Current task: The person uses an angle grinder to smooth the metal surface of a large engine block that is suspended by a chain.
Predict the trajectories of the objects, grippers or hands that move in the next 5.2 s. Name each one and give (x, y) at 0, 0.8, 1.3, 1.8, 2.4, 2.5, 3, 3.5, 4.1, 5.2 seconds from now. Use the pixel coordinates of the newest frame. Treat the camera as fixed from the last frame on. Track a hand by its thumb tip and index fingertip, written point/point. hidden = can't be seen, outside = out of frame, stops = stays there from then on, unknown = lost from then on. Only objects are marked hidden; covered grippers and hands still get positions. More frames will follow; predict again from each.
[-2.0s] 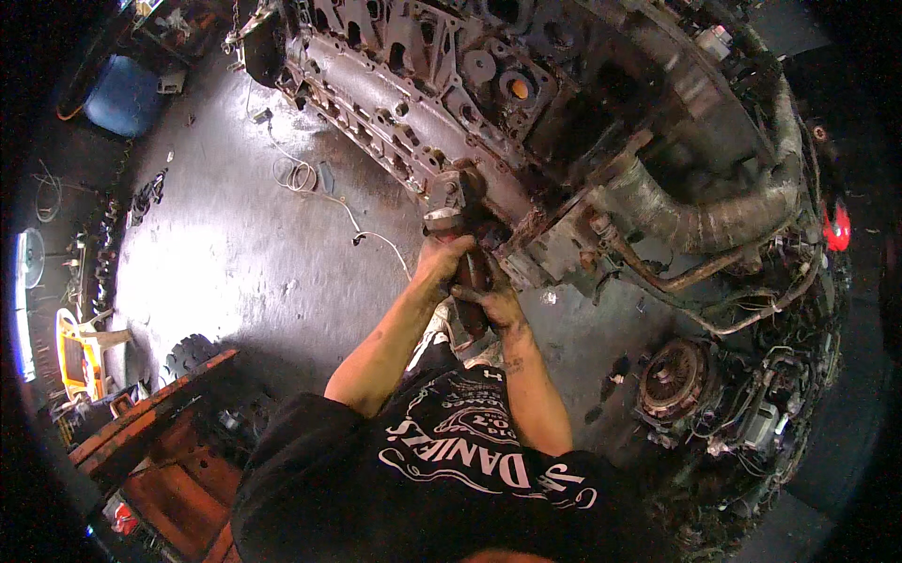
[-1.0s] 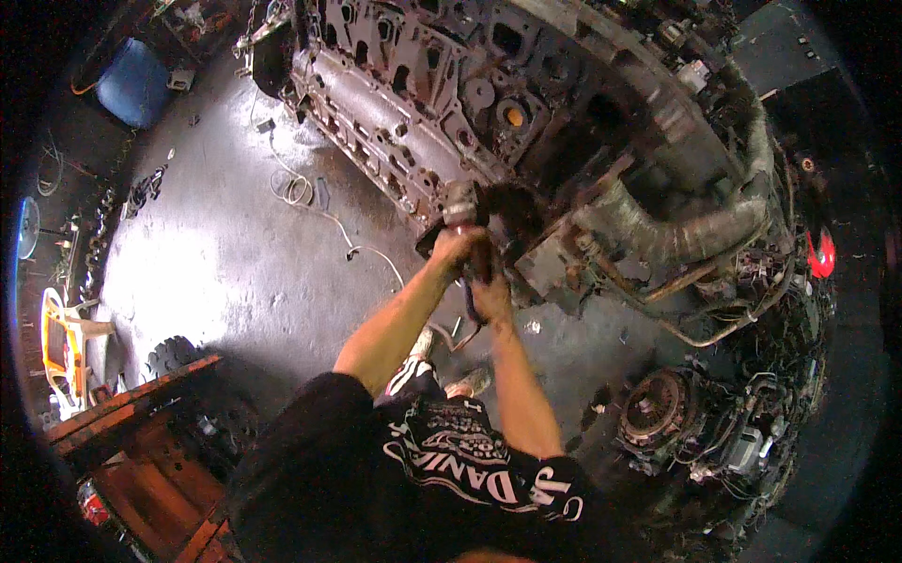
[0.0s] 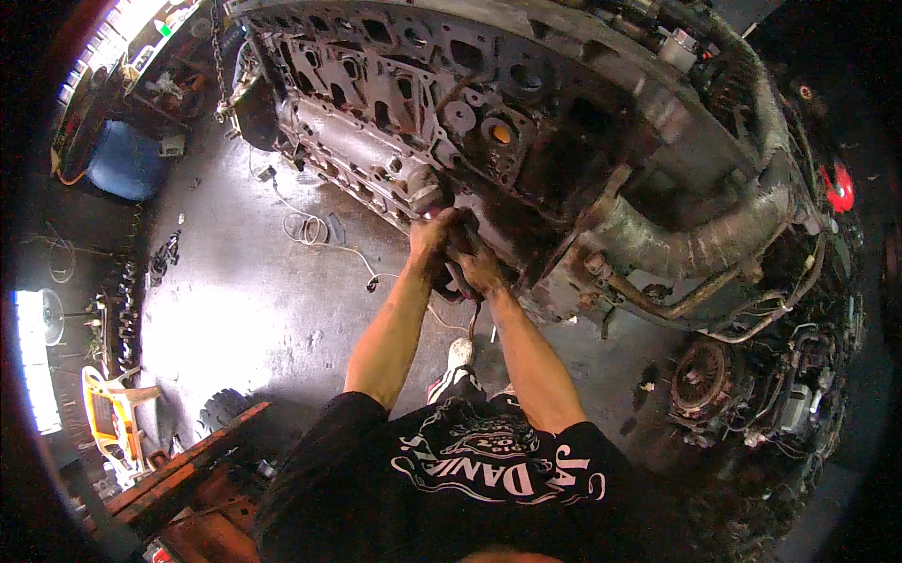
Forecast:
red angle grinder: (448, 229) (462, 237) (458, 295) (343, 477) (356, 512) (352, 510) (351, 511) (410, 479) (511, 385) (514, 337)
left hand: (460, 211)/(459, 211) (470, 225)/(458, 224) (464, 302)/(462, 286) (334, 476)/(339, 459) (348, 518)/(346, 504) (351, 513)/(345, 499) (352, 513)/(346, 501) (420, 481)/(423, 468) (524, 379)/(522, 371) (519, 329)/(521, 325)
right hand: (453, 252)/(459, 227) (462, 265)/(471, 240) (467, 343)/(479, 302) (594, 457)/(601, 456) (583, 459)/(589, 452) (580, 463)/(586, 454) (557, 506)/(558, 503) (449, 516)/(446, 479) (539, 424)/(529, 384) (538, 369)/(536, 334)

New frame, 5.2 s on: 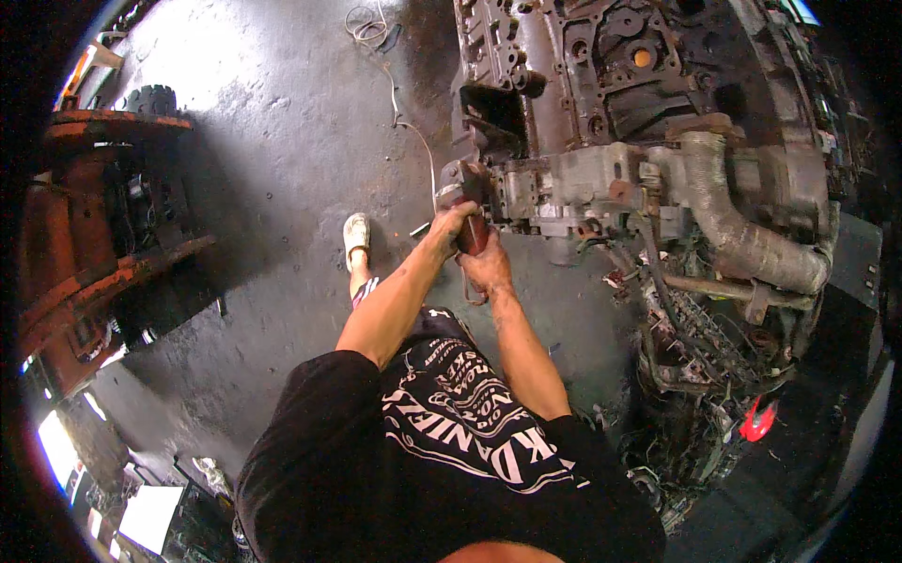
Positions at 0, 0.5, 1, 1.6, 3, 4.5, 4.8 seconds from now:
red angle grinder: (465, 210) (462, 238) (490, 224) (480, 217) (478, 233) (447, 221) (460, 211)
left hand: (478, 207)/(477, 210) (471, 236)/(471, 233) (506, 223)/(482, 221) (493, 206)/(484, 204) (490, 226)/(488, 234) (457, 212)/(459, 216) (467, 198)/(471, 202)
right hand: (460, 256)/(486, 227) (458, 287)/(479, 238) (469, 263)/(500, 228) (470, 259)/(496, 220) (473, 278)/(493, 239) (438, 257)/(459, 232) (449, 241)/(470, 225)

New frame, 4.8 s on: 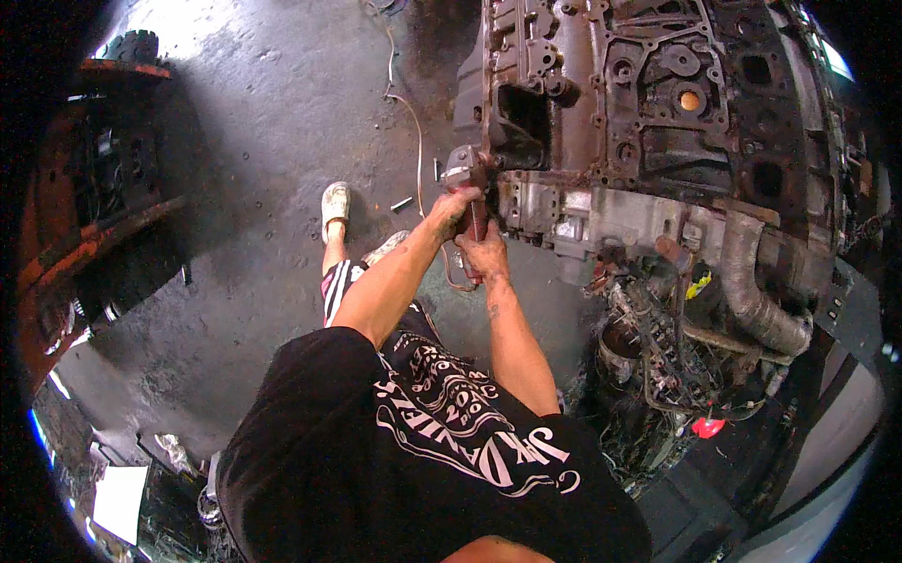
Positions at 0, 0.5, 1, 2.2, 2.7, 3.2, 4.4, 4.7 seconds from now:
red angle grinder: (469, 207) (470, 207) (433, 217) (470, 206) (411, 226) (195, 273) (193, 286) (192, 217)
left hand: (479, 194)/(479, 197) (479, 206)/(480, 205) (441, 220)/(446, 216) (478, 210)/(475, 209) (412, 218)/(418, 218) (204, 284)/(197, 260) (201, 279)/(205, 277) (202, 220)/(204, 211)
right hand: (457, 239)/(478, 223) (458, 248)/(484, 226) (434, 268)/(459, 230) (458, 245)/(477, 237) (451, 280)/(466, 257) (481, 366)/(481, 362) (403, 360)/(415, 354) (379, 328)/(400, 315)

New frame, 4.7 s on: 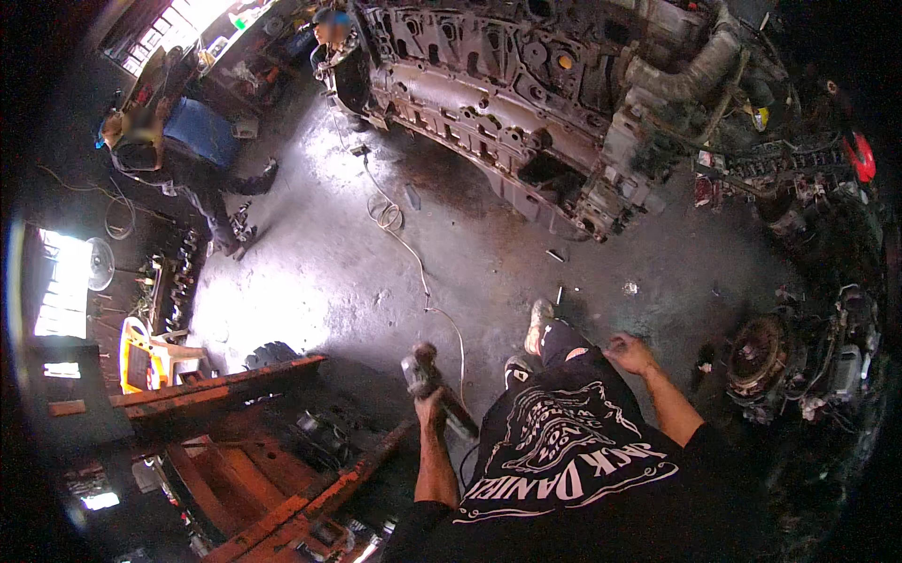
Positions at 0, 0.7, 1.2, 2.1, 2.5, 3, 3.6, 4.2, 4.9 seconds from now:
red angle grinder: (437, 391) (462, 206) (475, 109) (487, 71) (476, 106) (484, 92) (488, 72) (482, 81) (490, 99)
left hand: (446, 387)/(442, 383) (464, 212)/(470, 213) (480, 114)/(477, 116) (491, 81)/(490, 86) (481, 115)/(484, 114) (487, 102)/(490, 104) (491, 80)/(488, 87) (487, 87)/(493, 86) (494, 104)/(496, 110)
right hand: (608, 356)/(615, 339) (480, 247)/(486, 201) (465, 129)/(494, 112) (485, 75)/(498, 67) (464, 123)/(490, 107) (468, 116)/(499, 92) (471, 93)/(500, 75) (471, 107)/(503, 93) (472, 117)/(496, 89)

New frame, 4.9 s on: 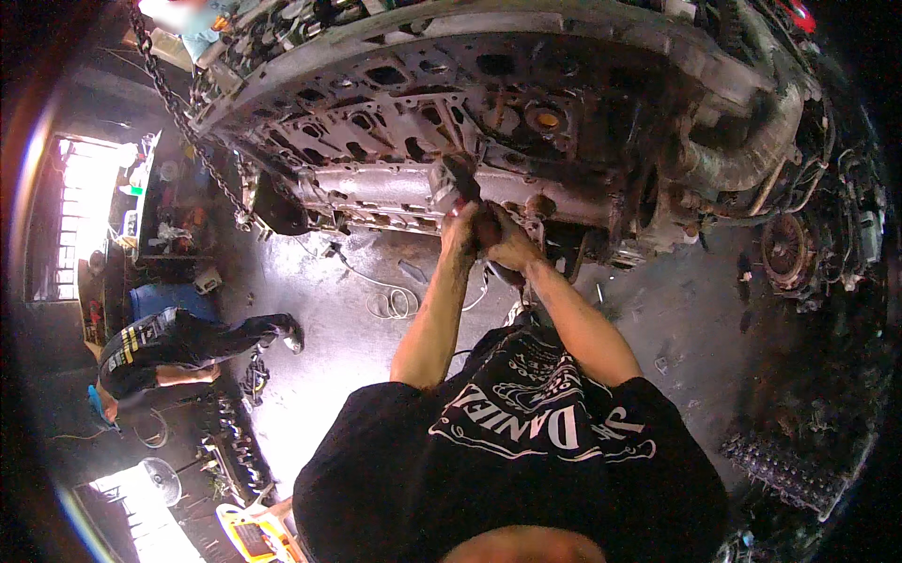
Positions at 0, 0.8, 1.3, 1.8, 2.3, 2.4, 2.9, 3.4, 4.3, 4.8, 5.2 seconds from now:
red angle grinder: (469, 205) (466, 197) (477, 255) (484, 214) (520, 241) (519, 248) (452, 274) (413, 206) (456, 234) (369, 221) (363, 202)
left hand: (474, 205)/(474, 203) (473, 195)/(478, 196) (484, 254)/(488, 248) (490, 212)/(495, 213) (525, 232)/(529, 230) (521, 245)/(526, 243) (461, 275)/(462, 266) (411, 202)/(422, 205) (458, 238)/(466, 235) (370, 218)/(379, 217) (361, 191)/(370, 192)
right hand: (473, 255)/(476, 197) (470, 231)/(478, 197) (492, 303)/(504, 263) (493, 262)/(497, 215) (523, 277)/(537, 243) (522, 289)/(538, 255) (476, 322)/(469, 268) (421, 242)/(432, 202) (463, 273)/(469, 243) (380, 249)/(385, 215) (370, 230)/(386, 205)

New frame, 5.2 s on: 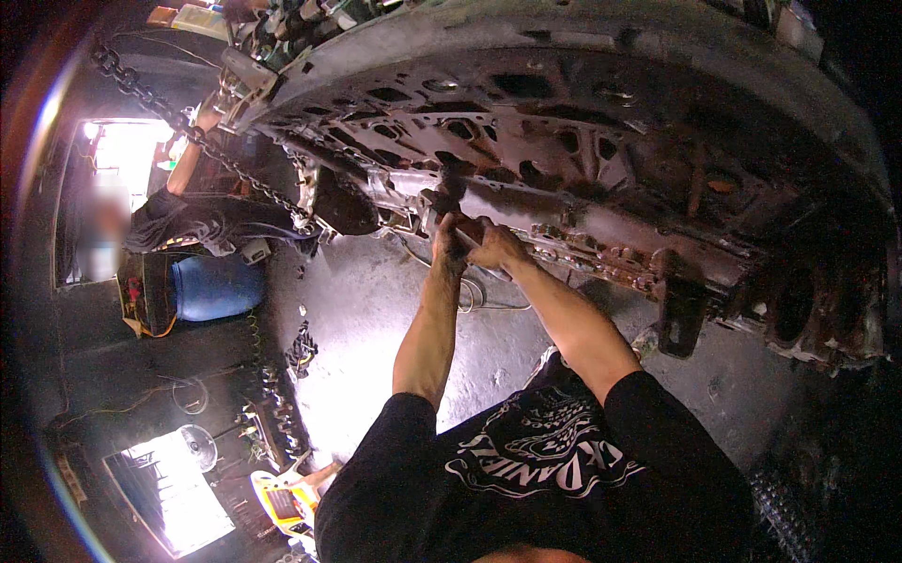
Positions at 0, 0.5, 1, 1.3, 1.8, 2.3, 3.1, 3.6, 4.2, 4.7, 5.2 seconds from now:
red angle grinder: (455, 221) (516, 244) (546, 292) (546, 288) (542, 281) (550, 261) (583, 293) (567, 321) (579, 284) (587, 276) (594, 288)
left hand: (454, 209)/(464, 209) (517, 234)/(523, 228) (550, 294)/(557, 286) (548, 287)/(553, 282) (543, 281)/(549, 273) (550, 251)/(550, 247) (589, 290)/(587, 292) (569, 320)/(578, 305) (583, 276)/(587, 272) (585, 263)/(588, 262) (604, 280)/(603, 270)
right hand: (465, 259)/(482, 224) (527, 282)/(530, 247) (556, 340)/(568, 296) (555, 331)/(562, 298) (550, 325)/(557, 285) (553, 309)/(562, 261) (581, 340)/(594, 297) (580, 373)/(587, 324) (582, 331)/(593, 287) (592, 326)/(597, 276) (590, 336)/(598, 291)

